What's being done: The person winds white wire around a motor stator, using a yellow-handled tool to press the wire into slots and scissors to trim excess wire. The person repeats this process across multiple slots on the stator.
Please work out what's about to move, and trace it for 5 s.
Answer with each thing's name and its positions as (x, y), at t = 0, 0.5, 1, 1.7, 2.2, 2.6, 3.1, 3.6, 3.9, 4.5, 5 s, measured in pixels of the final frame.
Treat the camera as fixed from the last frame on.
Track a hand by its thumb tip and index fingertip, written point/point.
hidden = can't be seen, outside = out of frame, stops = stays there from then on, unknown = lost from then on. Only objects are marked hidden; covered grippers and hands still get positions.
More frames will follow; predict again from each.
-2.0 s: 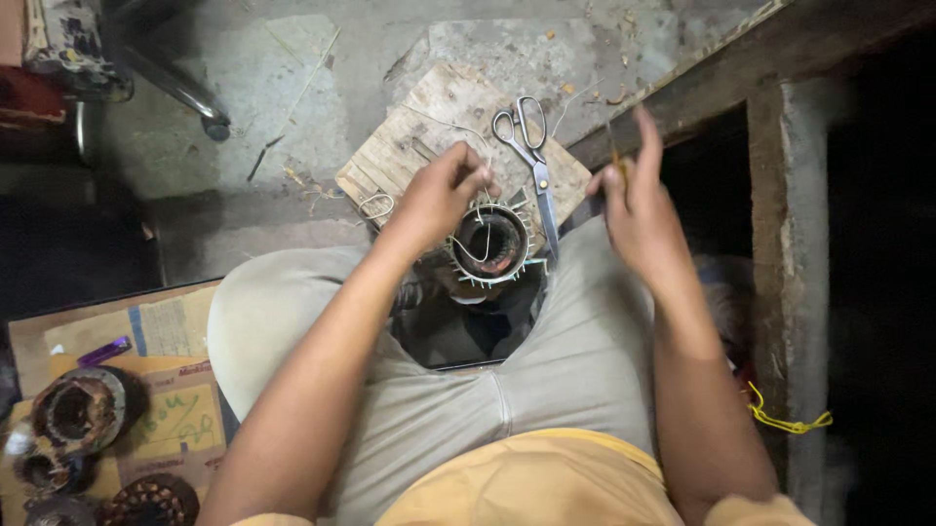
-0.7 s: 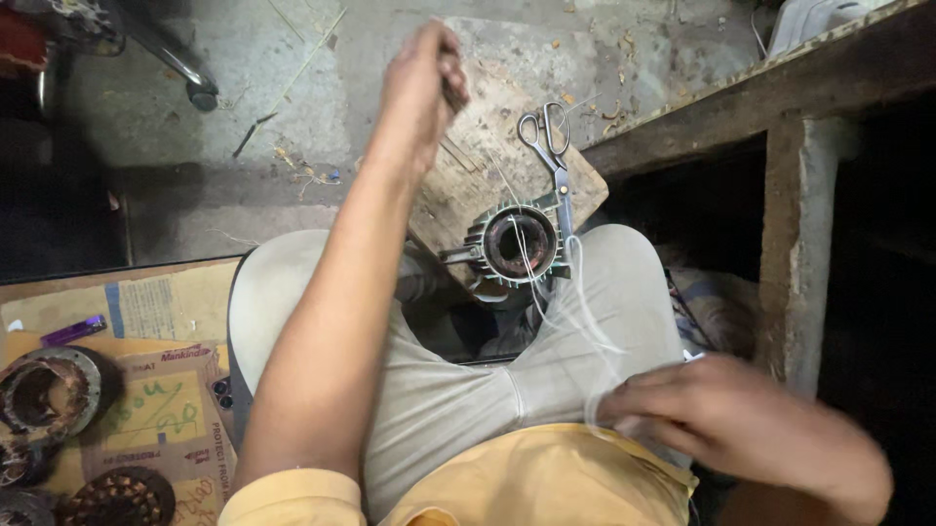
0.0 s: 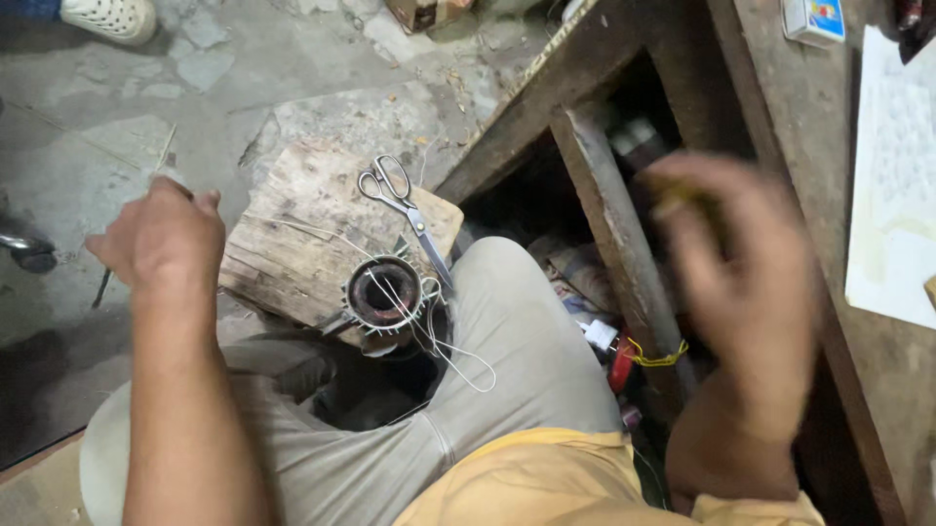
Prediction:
white binding wire: (417, 321) (417, 328) (365, 294) (415, 383) (397, 418) (387, 409) (389, 399) (394, 403) (392, 402) (387, 398) (385, 396)
left hand: (210, 201)/(167, 202) (359, 269)/(361, 243) (352, 264)/(339, 256) (338, 244)/(324, 241) (341, 250)/(331, 237) (381, 268)/(363, 249) (365, 254)/(370, 248) (386, 276)/(381, 257) (390, 269)/(370, 262) (388, 252)/(355, 248) (385, 263)/(355, 261)
right hand: (674, 216)/(674, 179) (475, 288)/(460, 265) (363, 327)/(375, 319) (508, 506)/(493, 493) (481, 491)/(460, 478) (383, 317)/(383, 299) (398, 316)/(383, 298) (402, 316)/(397, 309) (400, 319)/(392, 307) (399, 317)/(380, 292) (394, 318)/(397, 306)

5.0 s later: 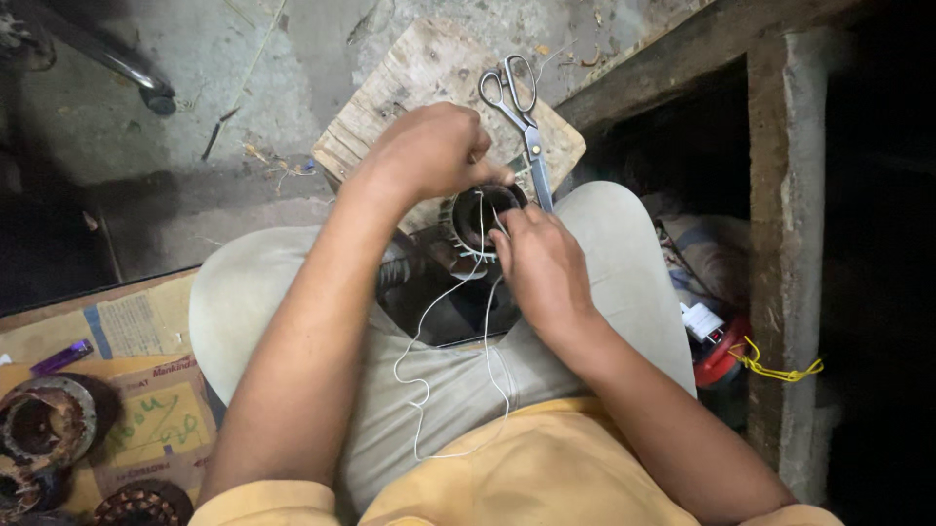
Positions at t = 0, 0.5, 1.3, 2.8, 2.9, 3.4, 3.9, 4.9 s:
white binding wire: (468, 314) (450, 293) (458, 310) (449, 320) (449, 318) (441, 318) (440, 298) (451, 299)
left hand: (503, 172)/(469, 162) (531, 135)/(516, 130) (473, 148)/(464, 97) (498, 179)/(489, 175) (499, 170)/(491, 170) outside (471, 166)/(457, 112) (485, 134)/(467, 134)
right hand: (497, 236)/(502, 223) (517, 225)/(511, 202) (512, 279)/(522, 251) (498, 237)/(487, 229) (496, 238)/(486, 226) (493, 229)/(492, 204) (494, 226)/(496, 202) (504, 234)/(492, 210)

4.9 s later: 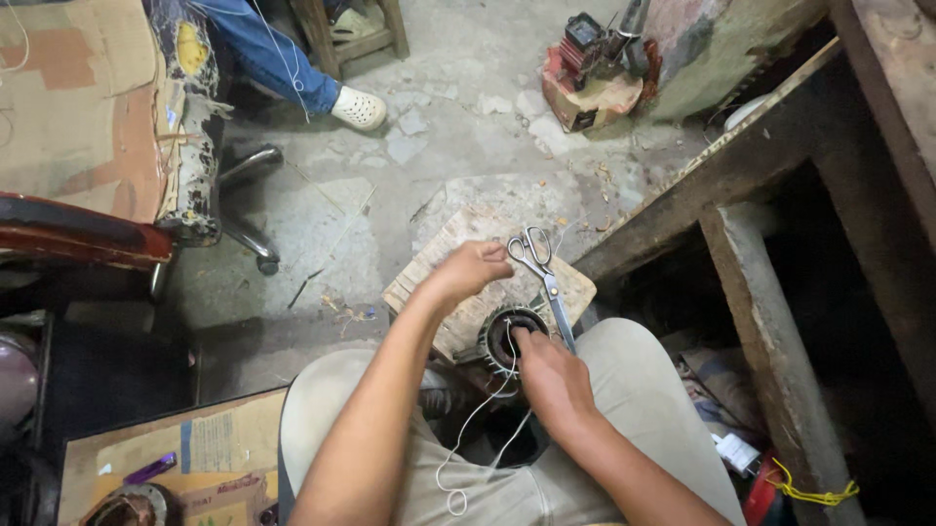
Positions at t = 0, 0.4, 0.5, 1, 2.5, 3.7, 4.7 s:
left hand: (511, 277)/(496, 277) (494, 265)/(476, 264) (470, 272)/(452, 257) (528, 322)/(506, 291) (506, 274)/(497, 275) (509, 321)/(498, 306) (511, 285)/(490, 288)

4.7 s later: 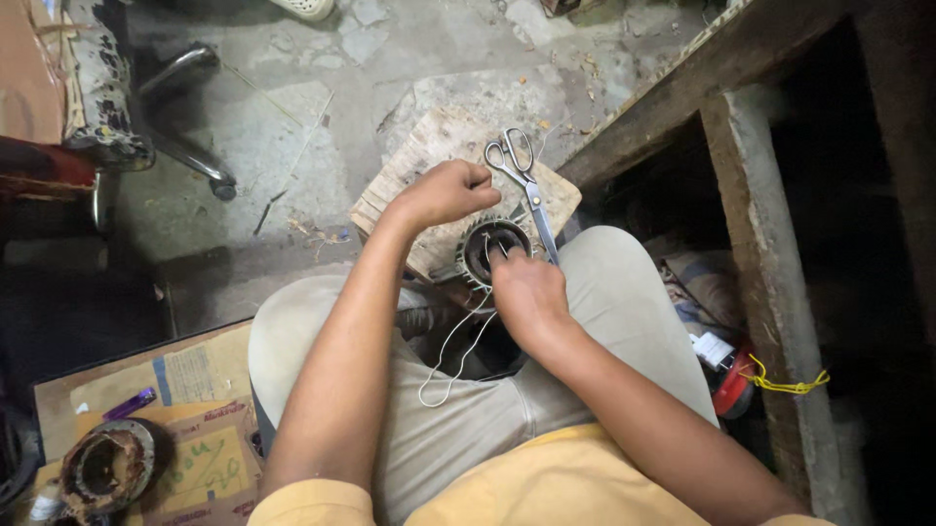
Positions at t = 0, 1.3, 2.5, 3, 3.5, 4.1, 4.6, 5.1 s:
left hand: (493, 200)/(470, 204) (488, 197)/(479, 195) (476, 197)/(470, 187) (483, 194)/(482, 191) (485, 180)/(479, 179) (504, 230)/(479, 199) (512, 209)/(497, 213) (522, 193)/(497, 214)
right hand: (511, 277)/(502, 264) (511, 267)/(506, 257) (511, 281)/(494, 248) (509, 273)/(497, 259) (504, 269)/(507, 257) (509, 260)/(503, 243) (507, 271)/(500, 254) (512, 268)/(502, 259)

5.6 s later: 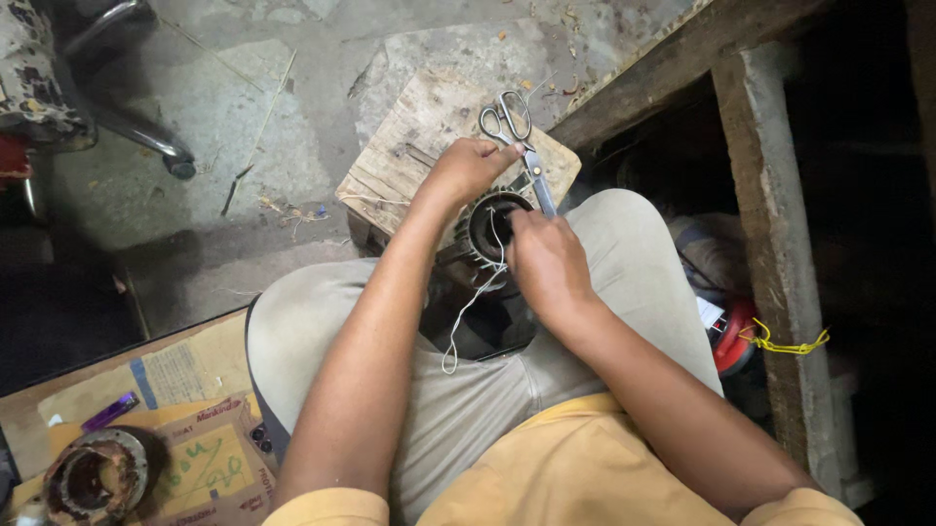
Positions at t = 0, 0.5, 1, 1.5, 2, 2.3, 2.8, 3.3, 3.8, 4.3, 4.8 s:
finned motor stator: (499, 225) (499, 225) (499, 225) (499, 225) (499, 225) (499, 225) (499, 225) (499, 225) (499, 225) (497, 223) (483, 213)
white binding wire: (483, 286) (483, 295) (483, 299) (484, 294) (486, 274) (491, 270) (507, 271) (539, 311) (538, 307) (545, 277) (532, 283)
left hand: (519, 151)/(497, 176) (517, 152)/(500, 167) (521, 134)/(501, 171) (520, 132)/(498, 167) (513, 125)/(506, 157) (514, 128)/(500, 164) (512, 125)/(498, 160) (480, 153)/(450, 155) (496, 174)/(478, 171) (470, 198)/(449, 199) (437, 204)/(437, 168)
right hand: (518, 241)/(517, 227) (516, 243)/(499, 222) (520, 239)/(505, 221) (520, 221)/(516, 216) (515, 252)/(501, 220) (542, 254)/(527, 226) (613, 274)/(594, 283) (650, 436)/(626, 433) (578, 301)/(586, 257) (548, 218)/(523, 185) (493, 228)/(502, 223)

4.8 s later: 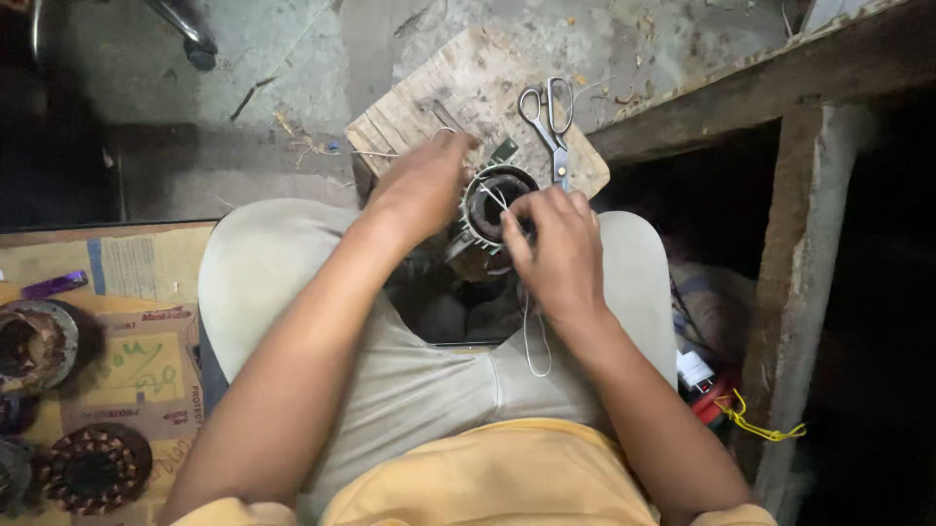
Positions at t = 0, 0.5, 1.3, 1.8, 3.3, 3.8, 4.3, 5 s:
finned motor stator: (500, 206) (514, 221) (506, 212) stops
white binding wire: (528, 292) (486, 249) (493, 219) (495, 216) (482, 223) (482, 217) stops
left hand: (456, 182)/(468, 145) (466, 183)/(469, 157) (493, 182)/(479, 162) (489, 176)/(486, 156) (499, 150)/(480, 160) (501, 148)/(480, 154) (501, 148)/(478, 152) (493, 130)/(473, 142)
right hand: (506, 224)/(517, 222) (535, 435)/(500, 394) (509, 208)/(521, 192) (532, 207)/(535, 189) (511, 230)/(501, 217) (516, 234)/(498, 203) stops

